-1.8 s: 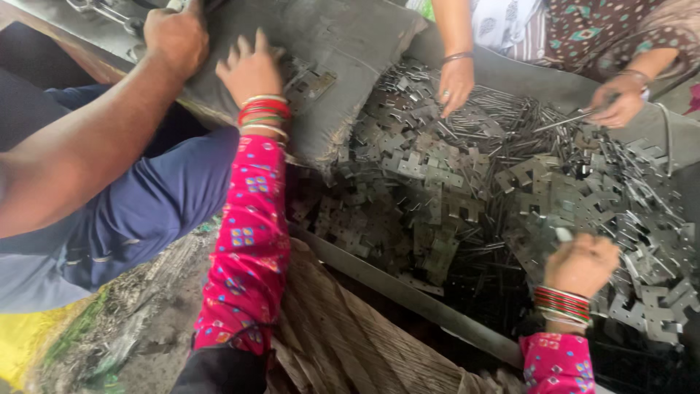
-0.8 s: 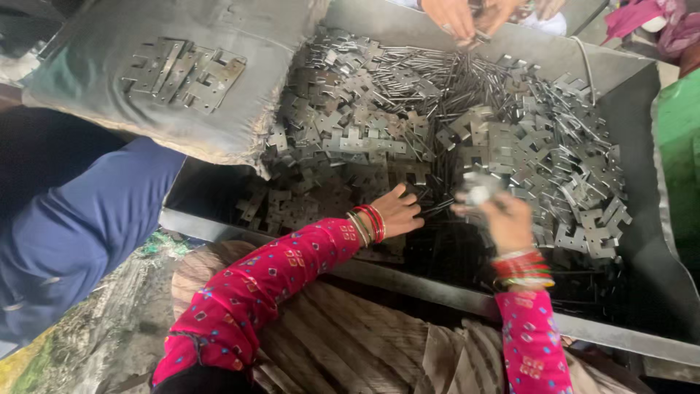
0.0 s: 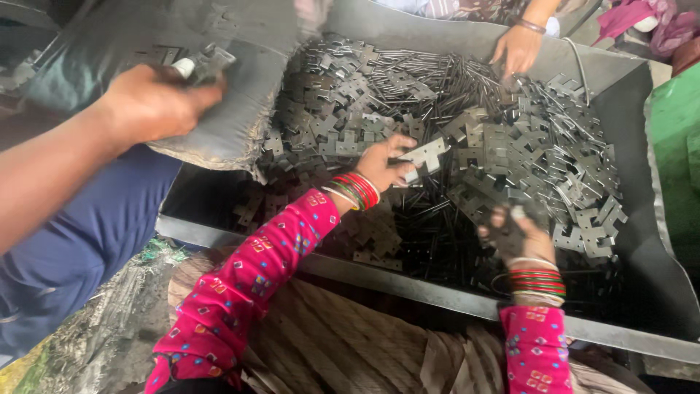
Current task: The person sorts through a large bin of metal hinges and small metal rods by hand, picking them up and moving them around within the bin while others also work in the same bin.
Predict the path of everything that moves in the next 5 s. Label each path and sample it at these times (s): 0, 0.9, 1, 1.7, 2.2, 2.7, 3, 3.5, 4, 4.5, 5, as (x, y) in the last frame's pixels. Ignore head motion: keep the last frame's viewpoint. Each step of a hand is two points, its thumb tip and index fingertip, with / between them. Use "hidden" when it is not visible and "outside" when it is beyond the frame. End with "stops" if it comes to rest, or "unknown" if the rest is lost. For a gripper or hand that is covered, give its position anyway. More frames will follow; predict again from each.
rusty metal hinge: (424, 160) (173, 81) (199, 60) (199, 60) (199, 60) (199, 60) hidden hidden hidden hidden hidden
rusty metal hinge: hidden hidden hidden hidden (407, 162) (403, 162) (338, 133) (211, 76) stops
grey metal hinge: hidden hidden hidden hidden hidden hidden hidden (480, 180) (451, 192) (509, 199) (420, 203)
left hand: (410, 167)/(415, 143) (282, 69)/(272, 54) (353, 113)/(350, 92) (390, 214)/(386, 214) (406, 160)/(408, 154) (393, 174)/(391, 161) (255, 67)/(249, 56) (389, 183)/(390, 180) (388, 232)/(385, 229) (397, 187)/(393, 171) (426, 215)/(417, 193)
right hand: (523, 210)/(516, 204) (455, 213)/(469, 197) (456, 218)/(470, 199) (435, 206)/(452, 194) (527, 183)/(513, 187) (432, 203)/(447, 196) (460, 209)/(462, 202) (489, 195)/(496, 190) (443, 193)/(466, 210) (499, 184)/(499, 183) (445, 185)/(423, 200)

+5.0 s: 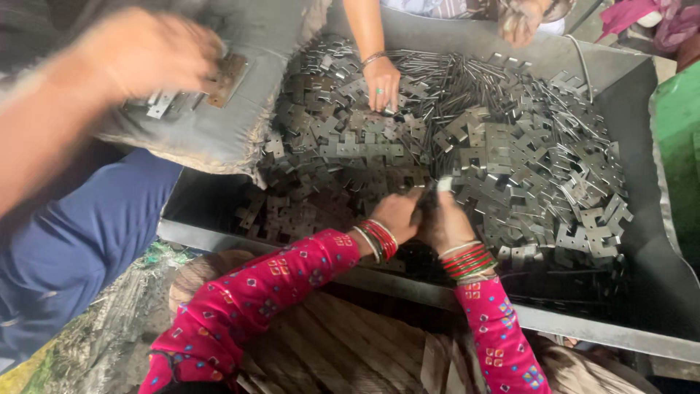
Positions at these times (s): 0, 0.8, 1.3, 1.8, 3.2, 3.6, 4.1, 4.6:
grey metal hinge: (427, 204) (230, 51) (224, 78) (224, 78) hidden hidden hidden hidden
grey metal hinge: hidden (487, 183) (553, 231) (461, 183) (214, 85) hidden hidden hidden
grey metal hinge: hidden hidden hidden hidden hidden hidden (535, 217) (416, 185)
left hand: (433, 215)/(424, 193) (233, 62)/(229, 56) (388, 180)/(382, 177) (369, 132)/(367, 129) (346, 121)/(348, 115) (245, 66)/(230, 47) (382, 195)/(381, 199) (380, 183)/(381, 183)
right hand: (451, 186)/(429, 201) (519, 185)/(510, 187) (606, 216)/(582, 197) (442, 190)/(461, 205) (464, 211)/(472, 190) (473, 219)/(479, 208) (601, 204)/(553, 196) (411, 194)/(431, 188)

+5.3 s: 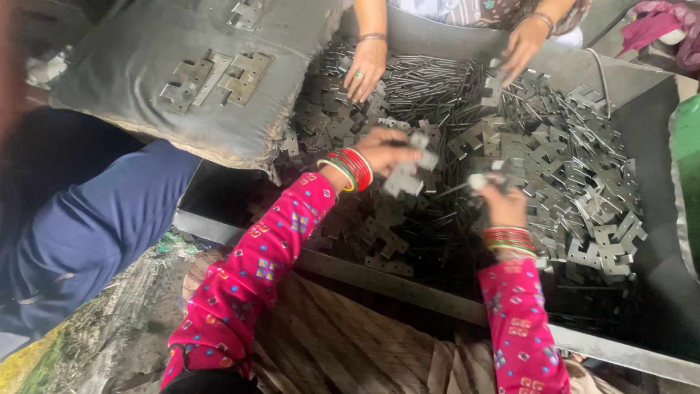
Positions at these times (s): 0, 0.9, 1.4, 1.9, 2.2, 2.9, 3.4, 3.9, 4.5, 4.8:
grey metal hinge: (409, 169) (312, 58) (239, 77) (239, 77) (239, 77) hidden hidden hidden hidden hidden
grey metal hinge: hidden hidden (520, 208) (567, 242) (467, 191) (484, 229) (346, 85) (244, 76) stops
grey metal hinge: hidden hidden hidden hidden hidden hidden hidden hidden (413, 183) (435, 178)
left hand: (415, 157)/(404, 142) (301, 72)/(298, 69) (391, 137)/(395, 114) (405, 201)/(404, 198) (411, 185)/(415, 176) (435, 182)/(435, 169) (356, 110)/(357, 91) (368, 113)/(365, 82) (415, 205)/(415, 200) (415, 160)/(419, 151)
right hand: (479, 184)/(483, 177) (474, 242)/(485, 224) (503, 213)/(515, 207) (609, 238)/(566, 211) (457, 196)/(479, 201) (499, 214)/(484, 210) (492, 216)/(515, 204) (485, 218)/(508, 201) (482, 210)/(492, 208) (452, 232)/(465, 222)

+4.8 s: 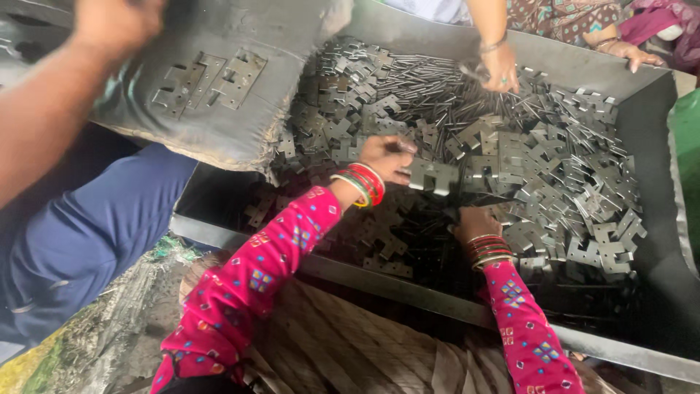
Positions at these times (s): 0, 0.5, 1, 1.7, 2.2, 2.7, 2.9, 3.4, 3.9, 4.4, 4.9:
grey metal hinge: (431, 175) (429, 165) (427, 154) (234, 49) hidden hidden hidden hidden hidden hidden hidden
grey metal hinge: hidden hidden hidden hidden hidden (416, 199) (414, 203) (397, 163) (322, 71) (237, 80) hidden
grey metal hinge: hidden hidden hidden hidden hidden hidden hidden hidden hidden (512, 229) (577, 239)
left hand: (411, 158)/(415, 149) (402, 174)/(400, 171) (425, 159)/(425, 150) (229, 63)/(224, 50) (413, 191)/(415, 183) (412, 200)/(414, 188) (407, 202)/(409, 183) (402, 151)/(407, 153) (315, 99)/(317, 91) (370, 145)/(372, 134) (403, 215)/(403, 213)
right hand: (451, 229)/(463, 219) (565, 205)/(551, 205) (483, 207)/(465, 199) (468, 215)/(480, 205) (573, 200)/(568, 191) (465, 202)/(479, 194) (446, 220)/(455, 211) (500, 210)/(488, 206) (473, 234)/(493, 224) (536, 231)/(561, 222) (636, 233)/(593, 206)

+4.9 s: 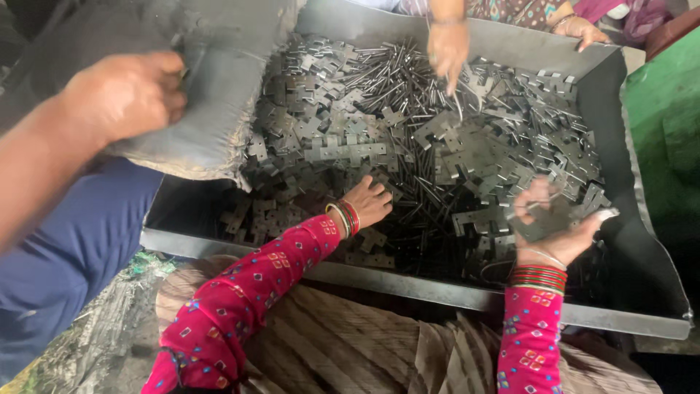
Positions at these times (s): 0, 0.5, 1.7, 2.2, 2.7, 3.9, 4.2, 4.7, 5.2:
grey metal hinge: (549, 219) (417, 193) (352, 106) (279, 92) (204, 78) hidden hidden hidden hidden
grey metal hinge: hidden hidden hidden (540, 198) (500, 203) (478, 204) (406, 195) (179, 61) (177, 86)
left hand: (382, 211)/(382, 210) (379, 210)/(377, 209) (348, 143)/(351, 89) (250, 71)/(231, 33) (371, 198)/(374, 178) (387, 135)/(386, 134) (399, 202)/(395, 188) (178, 72)/(170, 63) (355, 199)/(353, 198)
right hand: (601, 208)/(560, 186) (407, 201)/(420, 194) (464, 210)/(476, 191) (538, 190)/(541, 186) (503, 192)/(497, 179) (489, 180)/(474, 180) (420, 186)/(399, 188) (449, 212)/(459, 192) (541, 192)/(528, 175)

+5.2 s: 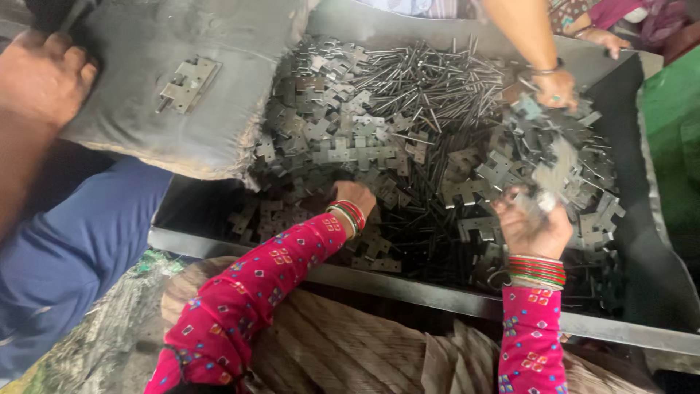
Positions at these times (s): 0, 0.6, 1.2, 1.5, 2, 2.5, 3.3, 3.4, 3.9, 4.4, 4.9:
grey metal hinge: hidden (395, 178) (419, 196) (337, 95) (193, 90) stops
grey metal hinge: hidden hidden hidden hidden (473, 184) (499, 199) (464, 213) (427, 200) (196, 43) (163, 87) (163, 87)
notched metal hinge leaf: hidden hidden hidden hidden hidden hidden hidden hidden hidden (477, 189) (461, 174)
left hand: (362, 201)/(359, 200) (388, 179)/(386, 161) (421, 206)/(410, 193) (329, 118)/(332, 107) (322, 94)/(319, 82) (382, 193)/(388, 186) (412, 165)/(410, 170) (436, 211)/(418, 199) (191, 64)/(187, 46) (376, 158)/(377, 144) (383, 187)/(384, 178)
right hand: (550, 199)/(537, 181) (424, 185)/(430, 176) (435, 198)/(420, 203) (457, 191)/(478, 190) (475, 185)/(486, 179) (526, 170)/(492, 175) (473, 193)/(464, 198) (441, 196)/(431, 201) (445, 199)/(446, 188) (505, 176)/(498, 173) (442, 179)/(458, 176)

